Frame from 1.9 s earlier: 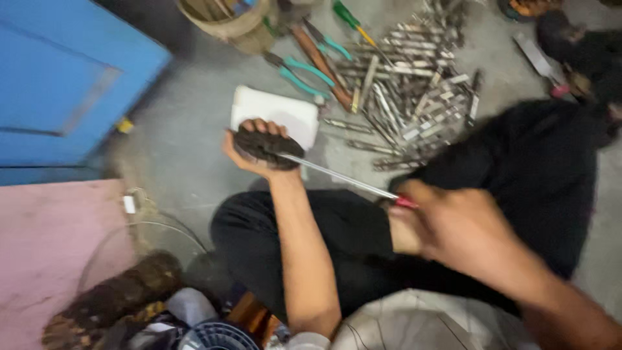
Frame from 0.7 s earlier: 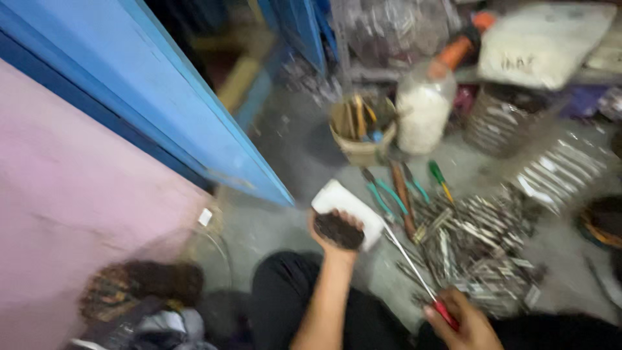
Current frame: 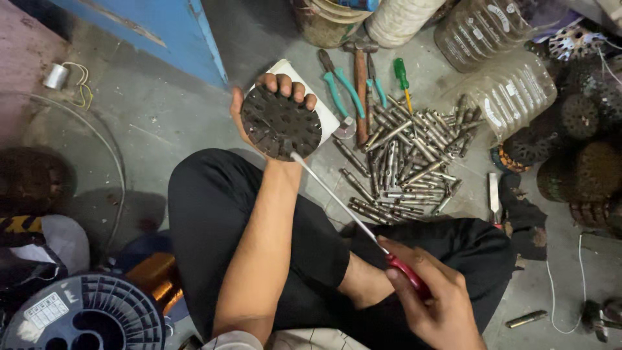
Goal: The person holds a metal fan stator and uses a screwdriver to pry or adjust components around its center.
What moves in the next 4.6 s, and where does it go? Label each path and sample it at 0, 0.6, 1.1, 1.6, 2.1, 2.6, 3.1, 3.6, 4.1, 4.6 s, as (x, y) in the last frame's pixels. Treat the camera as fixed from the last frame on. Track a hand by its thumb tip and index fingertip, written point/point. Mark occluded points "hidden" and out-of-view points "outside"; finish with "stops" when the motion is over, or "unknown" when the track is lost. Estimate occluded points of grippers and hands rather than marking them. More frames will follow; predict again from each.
round slotted metal fan stator: (281, 123) (312, 138) (299, 118) (275, 111) (280, 107) (283, 122) (315, 113) (315, 115) (291, 121) (296, 121)
long red-handled screwdriver: (362, 226) (366, 170) (366, 146) (352, 198) (361, 204) (327, 242) (364, 221) (345, 226) (387, 244) (378, 243)
left hand: (234, 91)/(272, 90) (269, 101)/(299, 107) (254, 107)/(302, 85) (227, 109)/(275, 77) (224, 108)/(279, 72) (229, 125)/(290, 76) (277, 107)/(324, 80) (267, 111)/(319, 73) (253, 104)/(304, 100) (258, 106)/(308, 102)
right hand: (390, 271)/(388, 241) (373, 185)/(365, 173) (364, 192)/(372, 163) (380, 253)/(375, 210) (392, 268)/(381, 213) (332, 277)/(323, 287) (360, 262)/(355, 256) (348, 254)/(339, 264) (415, 273)/(388, 297) (412, 286)/(389, 311)

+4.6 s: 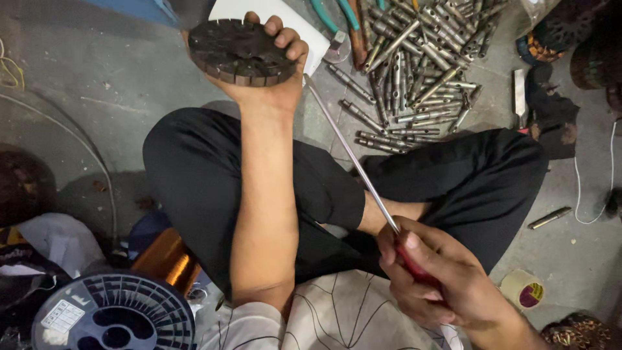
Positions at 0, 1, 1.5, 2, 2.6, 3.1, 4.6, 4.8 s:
round slotted metal fan stator: (243, 52) (265, 63) (275, 56) (330, 52) (336, 71) (364, 72) (274, 61) (275, 61)
long red-handled screwdriver: (371, 190) (340, 183) (339, 173) (365, 137) (360, 168) (367, 144) (372, 184) (374, 183)
left hand: (186, 41)/(251, 19) (206, 72)/outside (222, 45)/(267, 0) (333, 34)/(308, 7) (296, 42)/(333, 23) (364, 46)/(344, 33) (237, 42)/(277, 33) (239, 41)/(279, 33)
right hand: (415, 233)/(393, 261) (344, 214)/(342, 216) (353, 200)/(352, 227) (377, 156)/(377, 166) (352, 215)/(376, 217) (378, 181)/(380, 176) (404, 225)/(376, 223) (408, 225)/(379, 224)

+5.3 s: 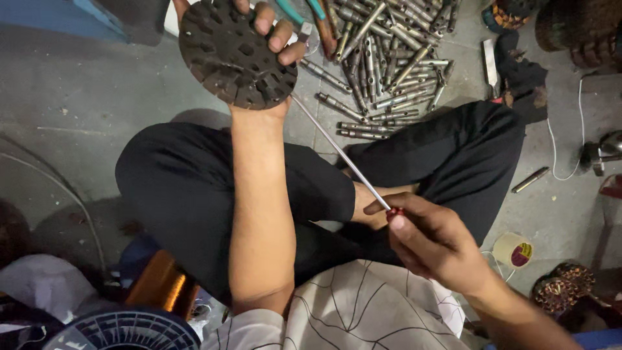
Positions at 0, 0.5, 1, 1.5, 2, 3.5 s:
round slotted metal fan stator: (238, 53) (248, 67) (252, 66) (233, 69) (231, 66) (218, 60)
long red-handled screwdriver: (361, 176) (349, 149) (337, 186) (374, 211) (356, 188) (334, 182)
left hand: (179, 16)/(244, 21) (185, 29)/(251, 28) (163, 44)/(226, 6) (152, 50)/(216, 39) (155, 42)/(220, 33) (151, 9)/(209, 17)
right hand: (395, 218)/(370, 214) (375, 198)/(369, 175) (365, 236)/(339, 226) (405, 265)/(386, 231) (396, 244)/(373, 198) (360, 218)/(346, 211)

